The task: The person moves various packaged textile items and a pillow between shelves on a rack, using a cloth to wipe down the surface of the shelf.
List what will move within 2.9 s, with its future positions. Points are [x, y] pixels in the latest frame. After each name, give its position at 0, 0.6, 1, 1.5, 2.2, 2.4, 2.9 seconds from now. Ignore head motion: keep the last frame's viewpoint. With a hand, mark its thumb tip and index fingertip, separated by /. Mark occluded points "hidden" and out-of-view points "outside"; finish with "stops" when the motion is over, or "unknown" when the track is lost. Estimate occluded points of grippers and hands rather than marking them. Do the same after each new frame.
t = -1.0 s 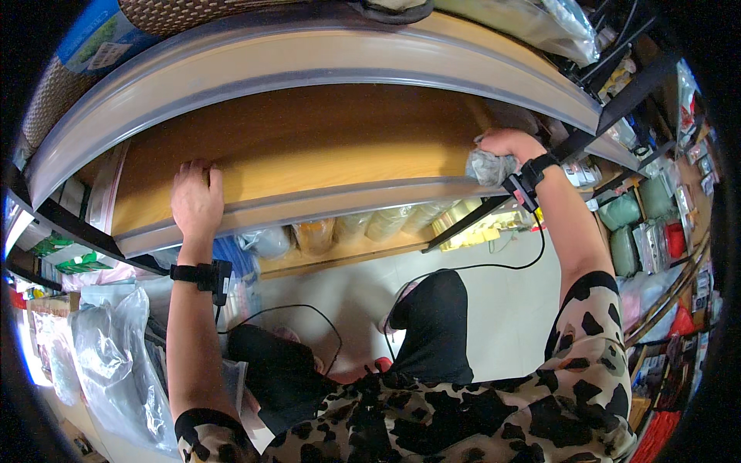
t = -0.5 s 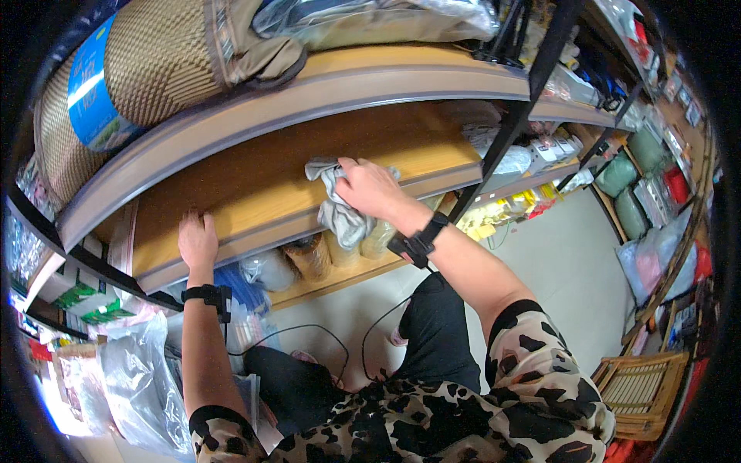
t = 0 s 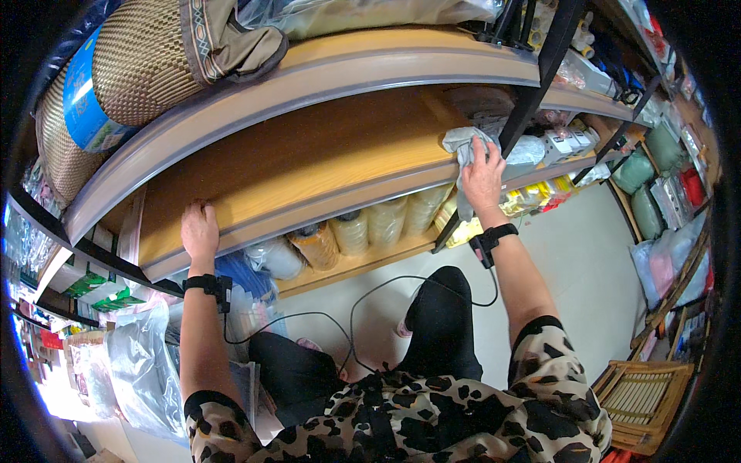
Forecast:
gray and light blue cleaning cloth: [467, 154] [317, 188] [315, 193] [189, 243] [203, 258] [261, 227] [430, 178]
left hand: [206, 207]/[203, 207] [207, 203]/[202, 208] [227, 238]/[214, 228] [199, 284]/[194, 276] [207, 288]/[195, 277] [215, 269]/[201, 255] [261, 246]/[255, 221]
right hand: [470, 167]/[477, 139] [317, 213]/[308, 178] [318, 205]/[306, 178] [193, 247]/[168, 245] [225, 256]/[203, 261] [296, 232]/[265, 235] [456, 191]/[431, 181]

